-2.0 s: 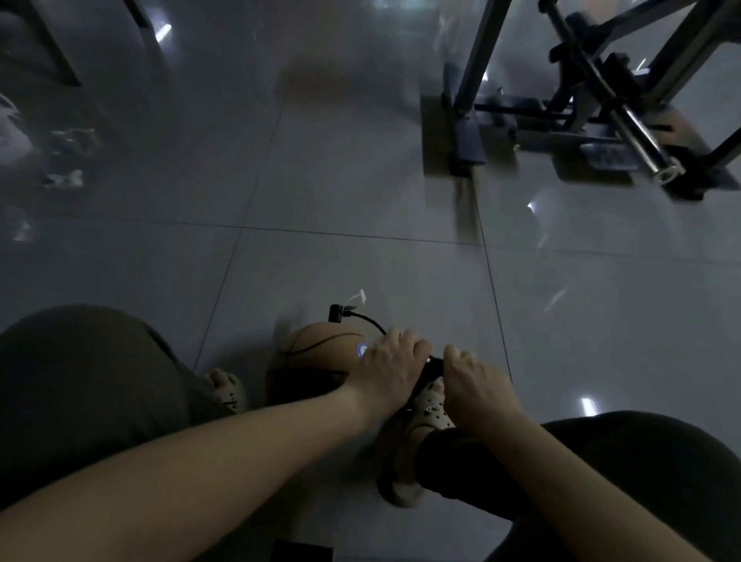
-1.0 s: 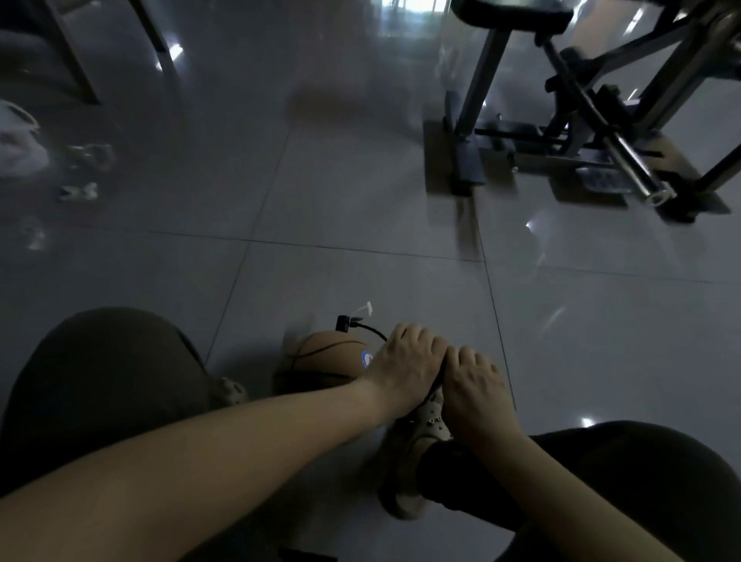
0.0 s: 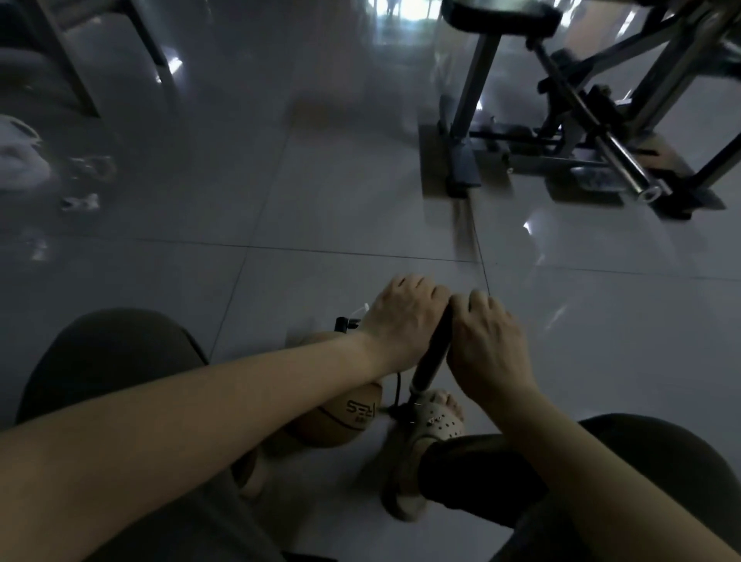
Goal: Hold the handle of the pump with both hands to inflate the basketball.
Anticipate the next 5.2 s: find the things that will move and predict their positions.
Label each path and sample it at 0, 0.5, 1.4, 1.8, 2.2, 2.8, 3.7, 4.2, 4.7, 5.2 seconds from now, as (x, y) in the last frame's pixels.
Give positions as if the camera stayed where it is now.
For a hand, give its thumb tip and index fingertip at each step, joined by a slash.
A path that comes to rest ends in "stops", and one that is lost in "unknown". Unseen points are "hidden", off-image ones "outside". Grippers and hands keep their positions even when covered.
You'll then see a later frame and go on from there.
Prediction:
black hand air pump: (432, 357) (422, 392) (420, 376) (421, 393) (428, 354) (422, 390) (428, 383) (423, 395) (427, 365) (423, 384)
left hand: (438, 313)/(434, 312) (413, 370)/(412, 369) (417, 348)/(415, 347) (416, 369)/(418, 364) (422, 318)/(428, 309) (419, 368)/(419, 363) (422, 358)/(419, 359) (414, 375)/(414, 367) (429, 342)/(423, 333) (417, 368)/(416, 361)
right hand: (457, 323)/(458, 325) (428, 386)/(429, 368) (431, 358)/(431, 351) (429, 391)/(428, 373) (442, 327)/(448, 324) (430, 377)/(431, 367) (443, 366)/(440, 369) (432, 390)/(430, 381) (446, 347)/(449, 350) (436, 375)/(433, 373)

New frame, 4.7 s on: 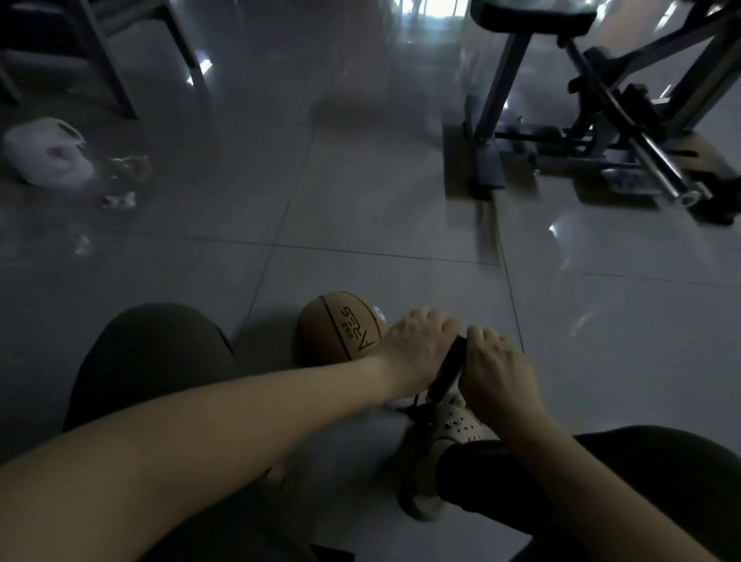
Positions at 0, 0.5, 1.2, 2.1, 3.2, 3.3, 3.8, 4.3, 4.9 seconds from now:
black hand air pump: (448, 369) (443, 387) (458, 356) (455, 354) (448, 376) (456, 359) (448, 377) (441, 388) (448, 377)
left hand: (451, 345)/(445, 336) (438, 371)/(437, 364) (458, 328)/(452, 325) (444, 327)/(451, 314) (438, 361)/(439, 348) (443, 335)/(451, 322) (442, 361)/(438, 355) (431, 371)/(436, 358) (453, 359)/(442, 354)
right hand: (468, 351)/(470, 355) (456, 379)/(453, 376) (475, 329)/(482, 335) (484, 335)/(483, 330) (471, 370)/(470, 360) (480, 339)/(485, 334) (465, 376)/(465, 363) (459, 390)/(459, 376) (464, 371)/(462, 362)

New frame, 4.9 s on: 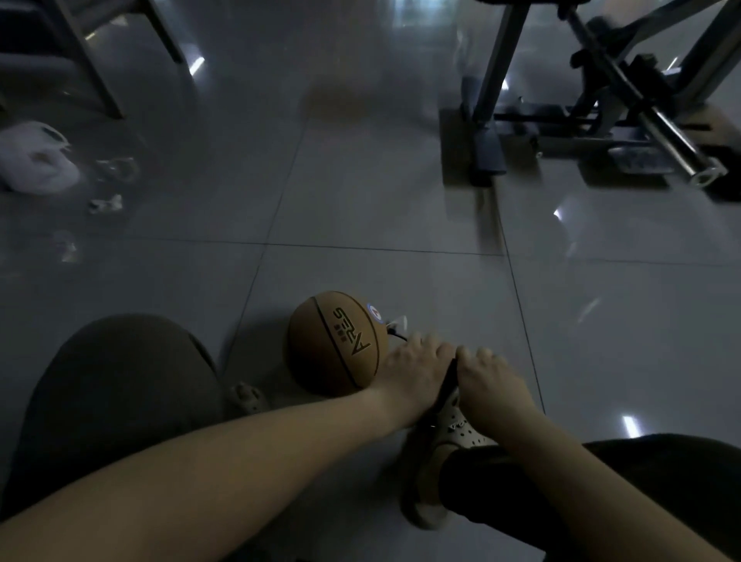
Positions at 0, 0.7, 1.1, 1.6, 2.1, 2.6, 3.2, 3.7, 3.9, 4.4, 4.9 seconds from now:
black hand air pump: (447, 385) (448, 362) (445, 369) (442, 393) (457, 348) (444, 380) (448, 373) (454, 372) (448, 385) (444, 386) (454, 369)
left hand: (451, 367)/(440, 359) (423, 335)/(442, 325) (441, 337)/(443, 331) (434, 368)/(435, 361) (448, 308)/(460, 302) (442, 356)/(437, 352) (437, 355)/(450, 336) (457, 355)/(448, 345) (444, 368)/(443, 359) (437, 374)/(440, 358) (449, 339)/(448, 333)
right hand: (464, 377)/(461, 367) (472, 348)/(467, 336) (471, 348)/(468, 345) (451, 384)/(451, 369) (483, 318)/(484, 312) (459, 363)/(457, 358) (467, 360)/(464, 347) (472, 355)/(469, 353) (461, 368)/(459, 364) (457, 389)/(454, 374) (476, 346)/(474, 346)

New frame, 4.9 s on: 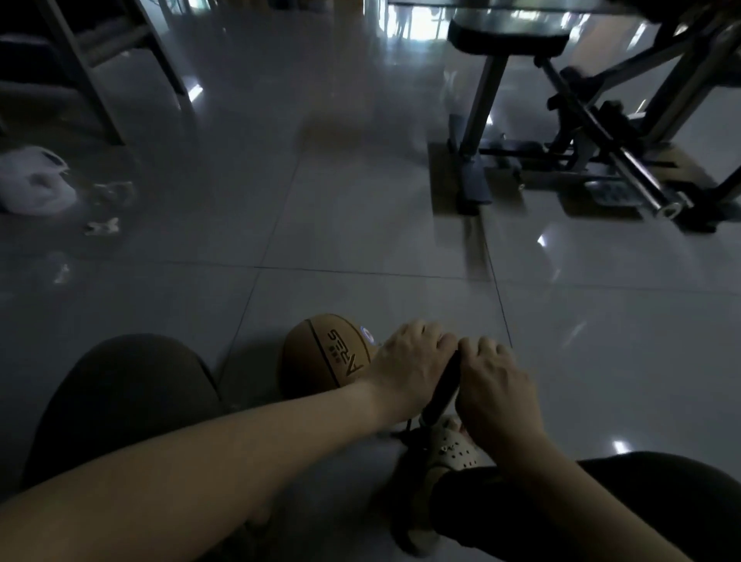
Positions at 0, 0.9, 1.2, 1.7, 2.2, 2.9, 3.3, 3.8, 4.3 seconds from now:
black hand air pump: (445, 388) (442, 397) (445, 401) (432, 422) (445, 385) (433, 423) (446, 379) (433, 424) (438, 391)
left hand: (439, 360)/(439, 354) (432, 379)/(439, 359) (445, 374)/(439, 366) (423, 406)/(425, 392) (439, 340)/(442, 333) (426, 405)/(426, 394) (449, 334)/(449, 328) (427, 402)/(430, 393) (430, 368)/(437, 358)
right hand: (465, 366)/(463, 367) (461, 385)/(459, 383) (465, 383)/(457, 378) (443, 407)/(443, 396) (478, 364)/(474, 352) (444, 423)/(443, 397) (466, 343)/(472, 345) (444, 413)/(447, 406) (455, 374)/(454, 372)

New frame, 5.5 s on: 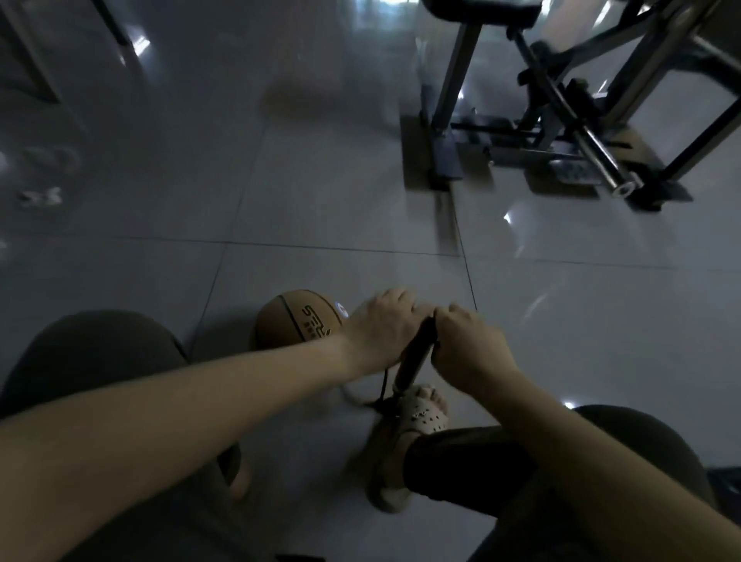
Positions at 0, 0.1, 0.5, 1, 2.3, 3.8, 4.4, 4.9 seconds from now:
black hand air pump: (415, 355) (418, 346) (407, 388) (411, 386) (413, 369) (420, 344) (408, 390) (416, 364)
left hand: (408, 326)/(415, 318) (415, 310)/(421, 301) (404, 364)/(406, 356) (407, 367)/(408, 365) (419, 348)/(418, 336) (407, 307)/(419, 302) (403, 368)/(404, 362) (414, 342)/(417, 330)
right hand: (438, 333)/(436, 328) (438, 315)/(442, 316) (416, 379)/(421, 369) (420, 381)/(422, 368) (432, 358)/(429, 347) (439, 318)/(443, 312) (425, 379)/(426, 378) (430, 352)/(429, 337)

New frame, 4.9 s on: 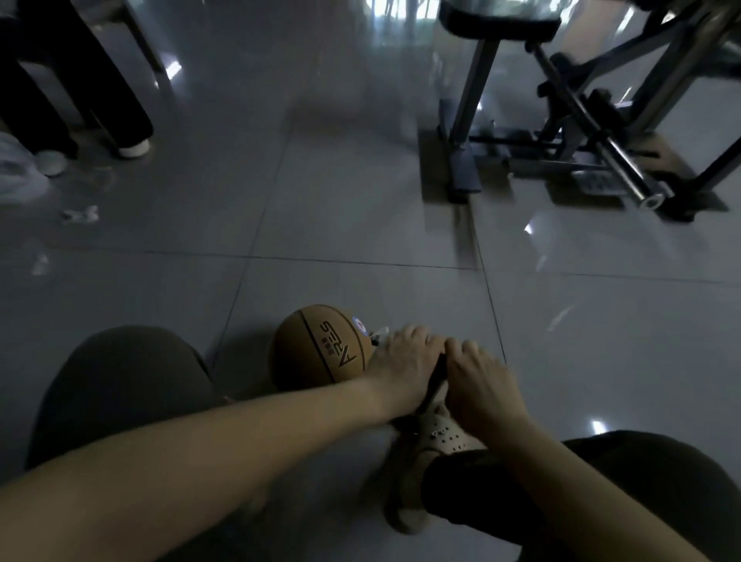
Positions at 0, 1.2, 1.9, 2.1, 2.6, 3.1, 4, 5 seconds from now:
black hand air pump: (434, 382) (428, 402) (428, 392) (426, 405) (434, 372) (429, 402) (443, 357) (432, 389)
left hand: (432, 361)/(435, 348) (423, 381)/(428, 372) (425, 370)/(427, 361) (420, 400)/(426, 380) (428, 348)/(437, 337) (429, 375)/(426, 368) (442, 324)/(447, 316) (432, 373)/(433, 364)
right hand: (449, 371)/(447, 356) (439, 391)/(441, 376) (439, 360)/(438, 358) (430, 383)/(434, 377) (465, 358)/(454, 349) (447, 388)/(446, 383) (469, 333)/(472, 337) (442, 382)/(439, 368)

